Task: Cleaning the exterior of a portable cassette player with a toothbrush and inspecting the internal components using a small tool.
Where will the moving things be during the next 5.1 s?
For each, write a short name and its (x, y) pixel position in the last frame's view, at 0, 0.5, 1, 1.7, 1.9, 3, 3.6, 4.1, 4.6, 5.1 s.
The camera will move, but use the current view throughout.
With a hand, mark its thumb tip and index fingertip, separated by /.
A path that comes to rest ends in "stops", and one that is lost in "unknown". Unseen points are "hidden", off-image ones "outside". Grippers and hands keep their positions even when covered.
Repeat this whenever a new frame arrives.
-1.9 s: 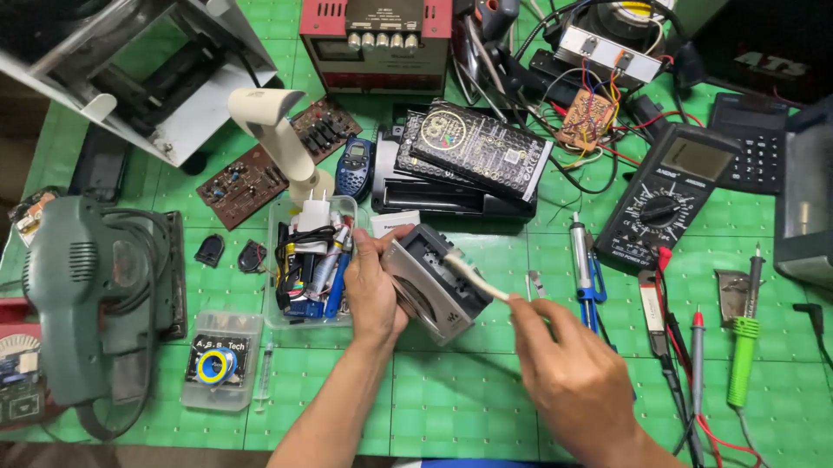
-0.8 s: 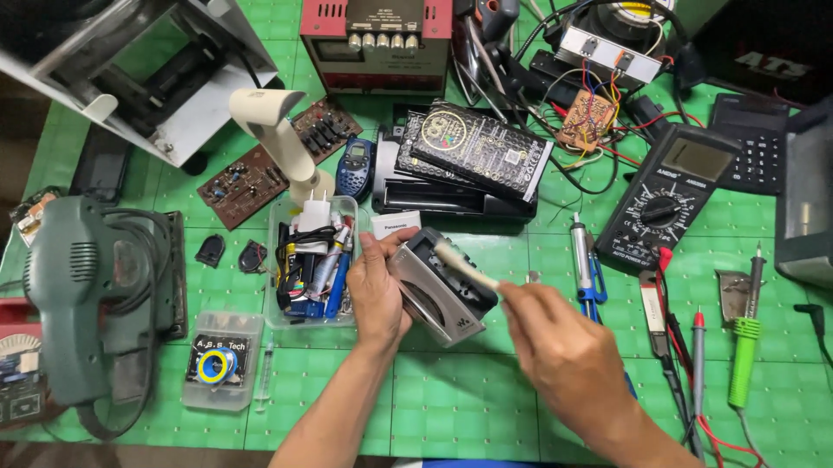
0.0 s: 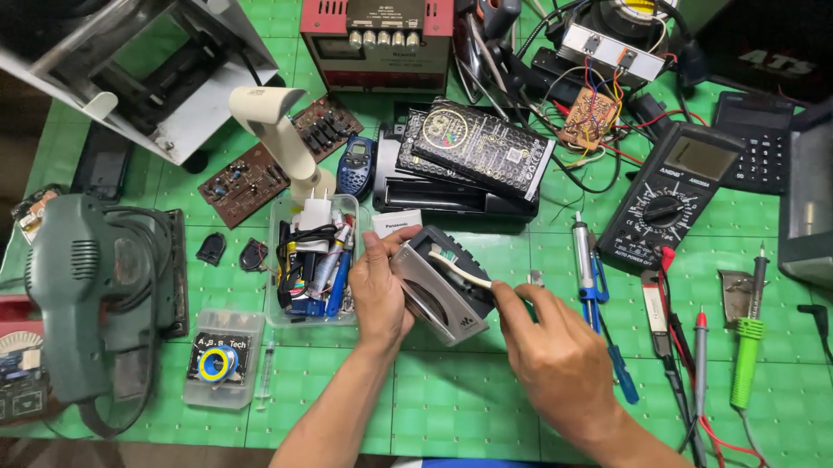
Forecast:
silver and grey cassette player: (442, 285) (440, 283) (437, 283) (438, 285) (438, 285) (435, 314) (430, 310) (453, 299) (488, 268) (486, 270)
white and teal toothbrush: (487, 283) (516, 279) (493, 291) (562, 290) (565, 292) (518, 259) stops
left hand: (366, 235)/(399, 260) (361, 232)/(411, 231) (357, 235)/(408, 231) (359, 227)/(411, 228) (360, 227)/(412, 228) (370, 233)/(401, 278) (378, 227)/(428, 234) (382, 232)/(433, 229) (432, 247)/(444, 227) (436, 246)/(442, 228)
right hand: (507, 303)/(496, 284) (522, 301)/(522, 284) (507, 307)/(502, 291) (570, 309)/(572, 294) (572, 309)/(575, 294) (456, 377)/(474, 330) (463, 363)/(475, 319) (486, 349)/(501, 297) (560, 266)/(530, 245) (527, 281)/(524, 242)

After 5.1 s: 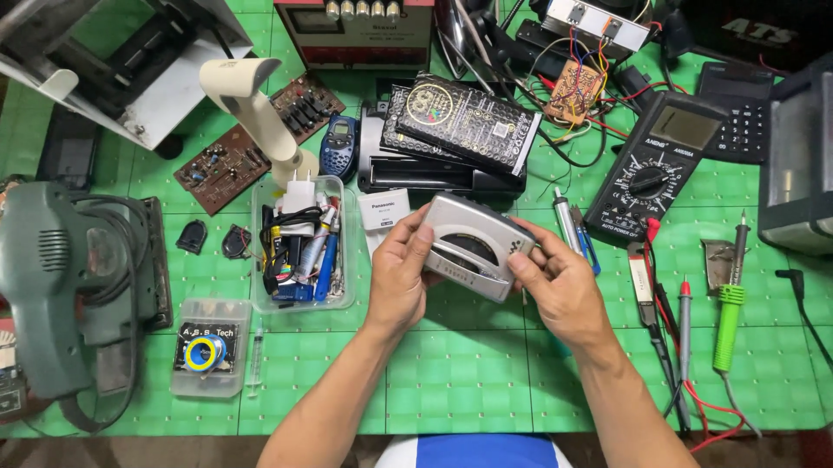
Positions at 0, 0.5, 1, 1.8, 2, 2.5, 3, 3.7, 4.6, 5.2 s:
silver and grey cassette player: (475, 247) (473, 247) (465, 264) (473, 261) (473, 261) (470, 267) (484, 245) (455, 261) stops
left hand: (424, 225)/(429, 207) (475, 255)/(432, 207) (471, 247)/(430, 237) (491, 275)/(428, 226) (494, 276)/(430, 227) (419, 227)/(429, 248) (463, 241)/(438, 216) (401, 223)/(475, 203) (413, 220)/(484, 213) (421, 220)/(485, 217)
right hand: (516, 256)/(513, 218) (505, 270)/(513, 230) (499, 278)/(496, 245) (503, 275)/(502, 243) (504, 275)/(501, 244) (504, 276)/(499, 248) (515, 275)/(531, 246) (446, 313)/(448, 295) (452, 314)/(454, 297) (450, 315)/(453, 300)

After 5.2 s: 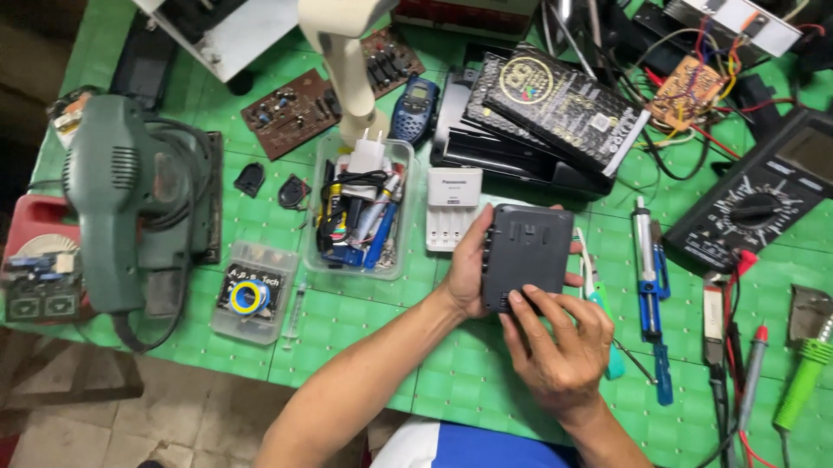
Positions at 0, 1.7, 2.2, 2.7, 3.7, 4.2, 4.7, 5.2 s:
silver and grey cassette player: (526, 260) (562, 244) (574, 244) (556, 241) (536, 256) (546, 275) (552, 310) (540, 314)
left hand: (491, 205)/(563, 214) (475, 204)/(511, 218) (448, 218)/(479, 228) (473, 199)/(518, 209) (512, 200)/(574, 222) (514, 216)/(540, 257) (507, 274)/(508, 261) (357, 244)/(327, 179)
right hand: (506, 311)/(514, 296) (409, 259)/(396, 241) (412, 224)/(409, 237) (408, 244)/(361, 243) (379, 267)/(376, 262) (575, 318)/(619, 288) (561, 322)/(568, 299) (543, 323)/(569, 307)

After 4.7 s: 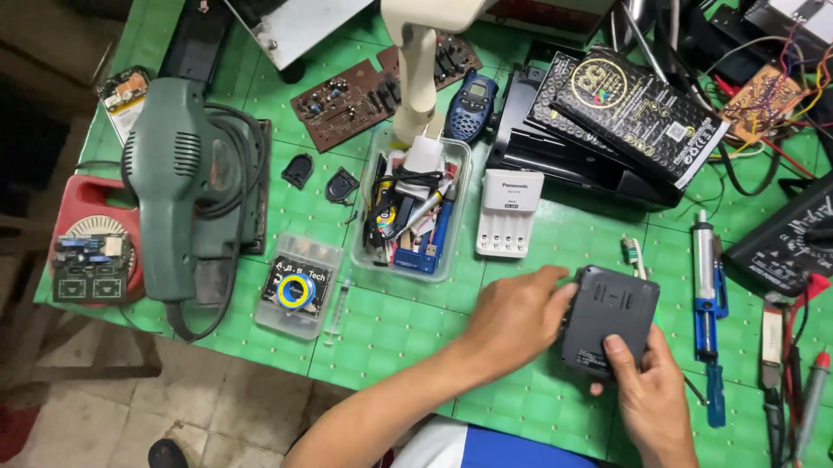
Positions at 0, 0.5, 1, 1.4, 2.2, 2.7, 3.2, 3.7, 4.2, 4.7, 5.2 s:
silver and grey cassette player: (608, 322) (588, 325) stops
white charger with coiled black cable: (416, 173) (416, 173) (422, 161) (389, 152) (318, 165) (336, 167) (314, 160) stops
yellow and black glue tube: (384, 199) (384, 199) (384, 199) (384, 199) (384, 199) (384, 199) (384, 199) (386, 188) (387, 177) (389, 166) (393, 160)
left hand: (569, 284)/(565, 270) (410, 243)/(389, 176) (398, 205)/(410, 152) (380, 179)/(388, 135) (317, 183)/(308, 149) (343, 198)/(325, 152) (353, 230)/(399, 163) (373, 199)/(394, 167) (373, 180)/(400, 158) (375, 235)/(410, 156) (370, 198)/(416, 158)
right hand: (613, 335)/(618, 311) (594, 334)/(618, 319) (596, 337)/(632, 318) stops

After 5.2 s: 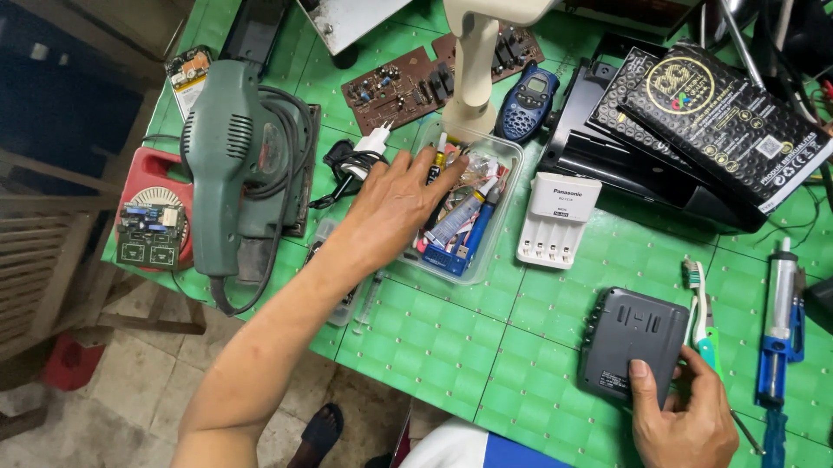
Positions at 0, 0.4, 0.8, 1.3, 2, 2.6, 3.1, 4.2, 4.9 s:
silver glue tube: (457, 218) (457, 218) (457, 218) (457, 218) (457, 218) (457, 218) (453, 186) hidden hidden
left hand: (410, 193)/(461, 156) (386, 205)/(449, 166) (438, 252)/(461, 169) (432, 225)/(417, 189) (436, 212)/(427, 181) (437, 200)/(442, 181) (456, 199)/(445, 169) (464, 204)/(456, 174) (451, 222)/(460, 188)

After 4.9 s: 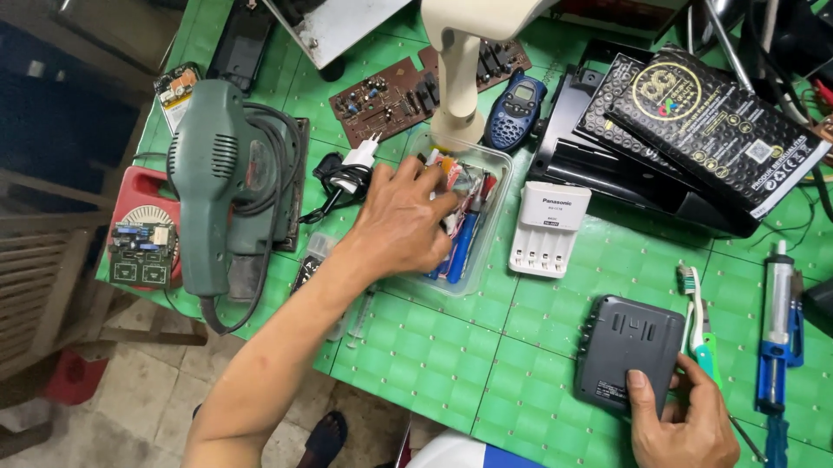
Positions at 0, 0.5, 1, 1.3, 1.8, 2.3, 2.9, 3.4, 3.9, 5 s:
blue-handled screwdriver: (463, 243) (463, 243) (463, 243) (462, 232) (450, 231) hidden hidden (454, 246) stops
left hand: (443, 233)/(451, 198) (463, 248)/(429, 205) (469, 251)/(427, 202) (462, 245)/(433, 197) (436, 230)/(438, 197) (443, 241)/(434, 217) (445, 242)/(432, 217) (426, 221)/(442, 208) (434, 229)/(452, 190) (445, 184)/(437, 175)

